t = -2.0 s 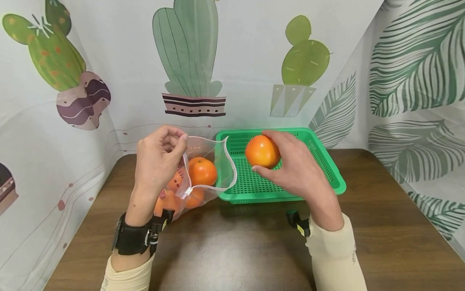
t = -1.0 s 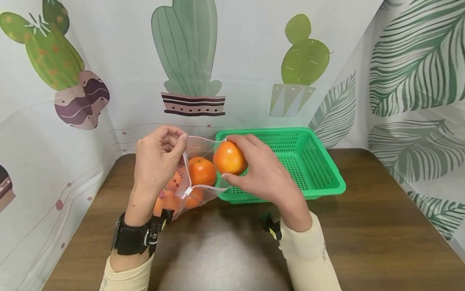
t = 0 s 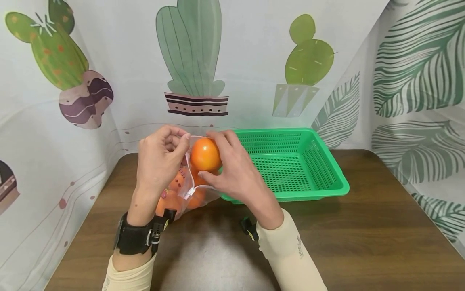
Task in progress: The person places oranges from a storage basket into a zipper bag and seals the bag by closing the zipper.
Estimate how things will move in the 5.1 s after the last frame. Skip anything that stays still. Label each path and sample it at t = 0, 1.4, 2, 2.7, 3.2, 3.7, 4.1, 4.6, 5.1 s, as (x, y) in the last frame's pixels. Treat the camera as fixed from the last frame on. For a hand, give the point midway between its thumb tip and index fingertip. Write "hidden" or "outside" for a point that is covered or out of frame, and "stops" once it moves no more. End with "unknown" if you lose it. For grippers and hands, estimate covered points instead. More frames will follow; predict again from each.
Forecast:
yellowish orange: (206, 155) (206, 154) (201, 156) (198, 154) (197, 155) (194, 155) (194, 156) (194, 156) (184, 158)
left hand: (189, 137) (186, 136) (186, 135) (185, 135) (184, 135) (183, 135) (182, 134) (181, 134) (175, 134)
right hand: (204, 155) (209, 154) (208, 155) (206, 152) (207, 154) (222, 153) (232, 167) (234, 178) (226, 163)

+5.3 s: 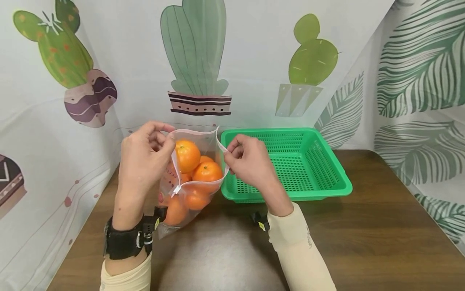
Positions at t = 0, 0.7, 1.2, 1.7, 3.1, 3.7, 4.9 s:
clear zipper bag with pink print: (190, 179) (194, 184) (193, 184) (193, 185) (192, 189) (190, 191) (191, 193)
yellowish orange: (186, 155) (181, 175) (180, 178) (178, 180) (177, 186) stops
left hand: (173, 132) (169, 135) (173, 139) (169, 141) (177, 152) (177, 150) (181, 149)
right hand: (228, 155) (226, 146) (224, 148) (226, 144) (226, 148) (229, 151) (205, 197)

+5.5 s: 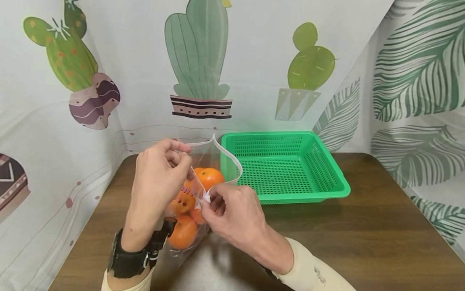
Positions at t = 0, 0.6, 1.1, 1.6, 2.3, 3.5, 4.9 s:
clear zipper bag with pink print: (195, 196) (194, 206) (199, 215) (212, 226) (231, 231) (249, 223) (254, 222)
yellowish orange: (182, 200) (178, 208) (182, 222) (202, 241) (236, 253) (262, 241) (267, 241)
left hand: (187, 155) (171, 145) (183, 148) (195, 160) (192, 185) (196, 192) (218, 188)
right hand: (207, 205) (225, 201) (240, 200) (254, 192) (271, 187) (307, 183) (294, 177)

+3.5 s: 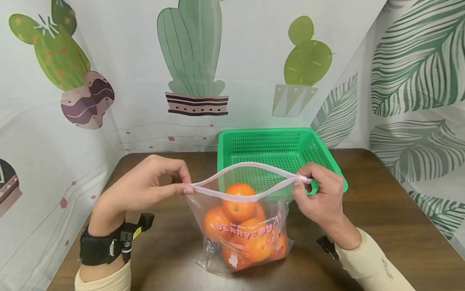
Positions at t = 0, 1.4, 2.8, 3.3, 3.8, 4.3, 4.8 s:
clear zipper bag with pink print: (244, 222) (248, 221) (254, 226) (256, 226) (257, 225) stops
left hand: (189, 192) (211, 188) (284, 179) (285, 178) (284, 180) (279, 180) (272, 181)
right hand: (303, 181) (290, 175) (287, 182) (287, 182) (290, 184) (296, 181) (301, 178)

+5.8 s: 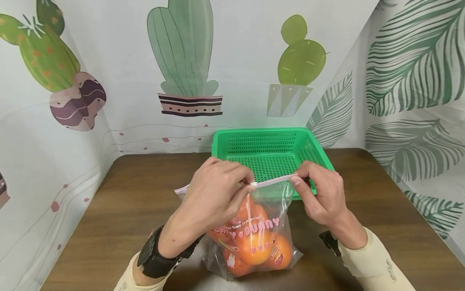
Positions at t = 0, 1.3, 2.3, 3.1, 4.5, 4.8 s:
clear zipper bag with pink print: (249, 228) (244, 225) (240, 224) (243, 221) (250, 226) (246, 224)
yellowish orange: (255, 245) (249, 241) (248, 239) (249, 237) (261, 237) (257, 234)
left hand: (253, 186) (213, 190) (175, 195) (177, 192) (199, 212) (198, 210)

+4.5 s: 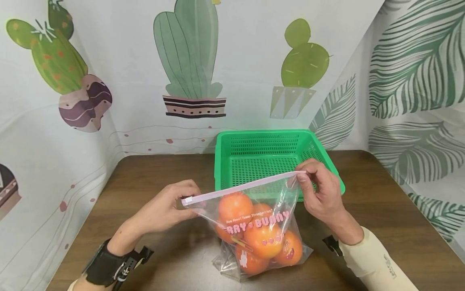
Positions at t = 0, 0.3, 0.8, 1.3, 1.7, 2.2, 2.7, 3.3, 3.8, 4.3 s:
clear zipper bag with pink print: (254, 226) (250, 224) (231, 225) (211, 221) (193, 214) (182, 202) (173, 198) (169, 192) (168, 188) (167, 186)
yellowish orange: (264, 238) (261, 235) (242, 238) (219, 233) (198, 225) (185, 212) (179, 203) (172, 194) (172, 188) (171, 183)
left hand: (203, 212) (203, 210) (182, 206) (165, 196) (152, 184) (146, 168) (142, 164) (142, 163) stops
right hand: (302, 176) (301, 176) (284, 178) (265, 177) (247, 173) (233, 166) (222, 158) (216, 156) stops

